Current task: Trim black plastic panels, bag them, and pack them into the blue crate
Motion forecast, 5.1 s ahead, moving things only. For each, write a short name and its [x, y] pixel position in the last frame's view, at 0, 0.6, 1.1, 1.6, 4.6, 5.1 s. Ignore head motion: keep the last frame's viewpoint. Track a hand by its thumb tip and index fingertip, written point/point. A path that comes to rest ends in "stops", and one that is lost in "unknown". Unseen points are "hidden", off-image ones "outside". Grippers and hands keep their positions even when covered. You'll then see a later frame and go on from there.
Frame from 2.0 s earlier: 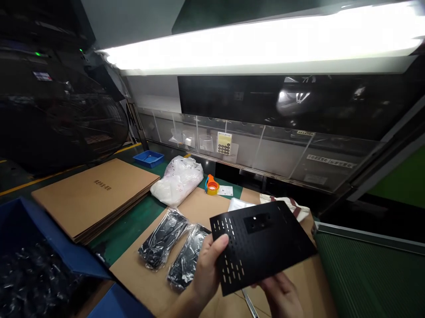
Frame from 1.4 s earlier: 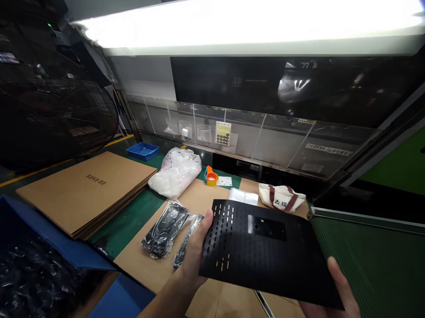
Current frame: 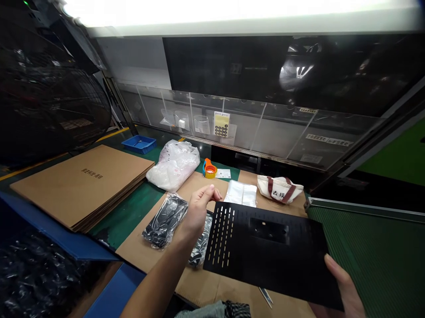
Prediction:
black perforated plastic panel: [269, 252] [267, 236] [265, 240] [254, 241] [259, 237] [258, 236]
left hand: [215, 188]/[219, 201] [209, 193]/[223, 184] [218, 204]/[221, 186] [210, 196]/[221, 188] [217, 232]/[204, 207] [218, 233]/[203, 207]
right hand: [323, 255]/[305, 244] [326, 248]/[299, 231] [341, 265]/[297, 250] [296, 279]/[286, 263] [320, 256]/[340, 237] [308, 253]/[331, 234]

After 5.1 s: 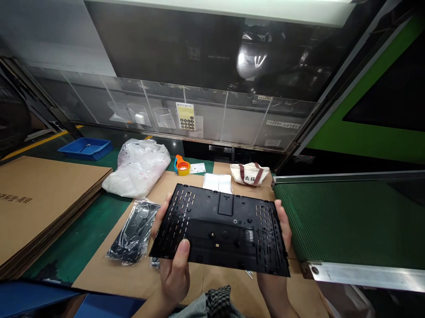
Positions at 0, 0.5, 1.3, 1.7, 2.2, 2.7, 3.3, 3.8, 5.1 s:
black perforated plastic panel: [222, 230] [222, 229] [255, 225] [251, 225] [247, 225] [245, 225] [242, 220] [220, 216] [231, 232]
left hand: [181, 238]/[162, 214] [187, 253]/[176, 206] [213, 205]/[219, 204] [211, 206]/[213, 204] [209, 208]/[207, 206] [206, 207]/[208, 206] [210, 205]/[209, 203] [211, 202]/[209, 201] [215, 200]/[215, 205]
right hand: [267, 233]/[284, 210] [254, 230]/[259, 210] [262, 238]/[260, 234] [258, 236]/[256, 235] [254, 235]/[252, 233] [253, 234]/[250, 233] [250, 232]/[247, 230] [226, 228]/[224, 233] [252, 238]/[247, 235]

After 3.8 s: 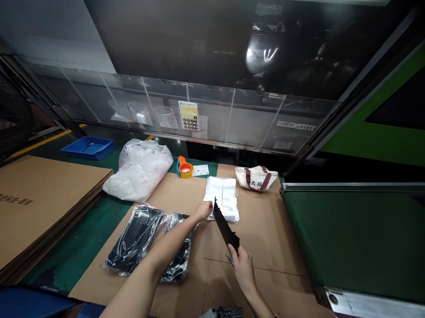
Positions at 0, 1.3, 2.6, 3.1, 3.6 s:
black perforated plastic panel: [225, 229] [237, 250] [239, 230] [204, 232] [179, 241]
clear plastic bag: [221, 198] [222, 204] [231, 255] [175, 278] [137, 290]
left hand: [215, 209]/[212, 207] [220, 210]/[219, 215] [243, 268]/[253, 244] [213, 259]/[215, 287] [175, 266]/[178, 279]
right hand: [231, 245]/[229, 248] [262, 261]/[255, 256] [239, 264]/[237, 261] [216, 266]/[208, 250] [197, 274]/[186, 259]

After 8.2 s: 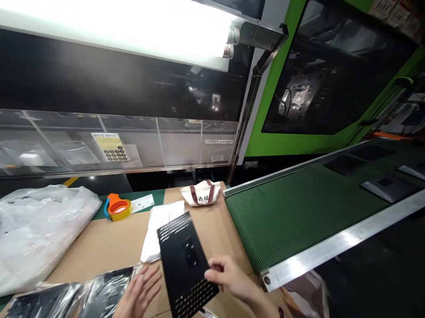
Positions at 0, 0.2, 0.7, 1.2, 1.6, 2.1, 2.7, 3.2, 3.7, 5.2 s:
black perforated plastic panel: [187, 264] [156, 301] outside outside outside outside outside outside outside [139, 315]
silver utility knife: [208, 313] [208, 313] [196, 305] [172, 271] [133, 300] [124, 316] [123, 310] outside outside outside
right hand: [207, 274]/[212, 278] [184, 305]/[183, 308] [187, 312]/[188, 309] [165, 298]/[159, 278] outside/[120, 296] outside outside/[105, 316] outside outside [194, 261]/[185, 262]

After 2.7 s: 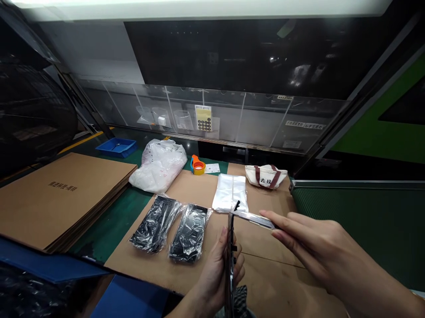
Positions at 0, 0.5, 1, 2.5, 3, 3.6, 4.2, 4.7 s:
black perforated plastic panel: [230, 258] [230, 254] [229, 253] [251, 230] [252, 227] [254, 226] [248, 227] [247, 228]
silver utility knife: [256, 220] [254, 230] [252, 229] [255, 262] stops
left hand: [225, 229]/[231, 245] [226, 227]/[233, 243] [226, 226]/[233, 241] [208, 228]/[211, 230] [210, 224]/[213, 222] [209, 220]/[215, 219] [204, 221]/[209, 216] [206, 219]/[209, 213]
right hand: [280, 236]/[261, 215] [279, 243]/[257, 221] [278, 246]/[256, 222] [284, 219]/[273, 217] [287, 216]/[273, 213] [291, 215]/[277, 211] [293, 216]/[277, 212] [293, 217]/[272, 215]

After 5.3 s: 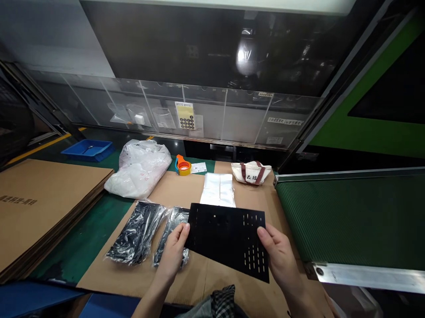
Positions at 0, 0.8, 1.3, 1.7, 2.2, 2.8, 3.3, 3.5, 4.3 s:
black perforated plastic panel: [228, 238] [219, 231] [226, 231] [228, 230] [229, 227] [224, 228] [220, 232] [217, 233] [214, 234]
left hand: [190, 226]/[194, 231] [184, 239]/[164, 217] [188, 242]/[166, 220] [197, 246]/[184, 219] [206, 251]/[186, 220] [193, 241]/[168, 216] [186, 240]/[165, 218] [183, 242]/[159, 221] [183, 234]/[173, 213]
right hand: [257, 230]/[245, 224] [248, 240]/[266, 214] [251, 245]/[275, 218] [253, 241]/[274, 215] [255, 235]/[269, 211] [251, 240]/[270, 214] [245, 250]/[268, 221] [244, 250]/[266, 222] [251, 242]/[242, 233]

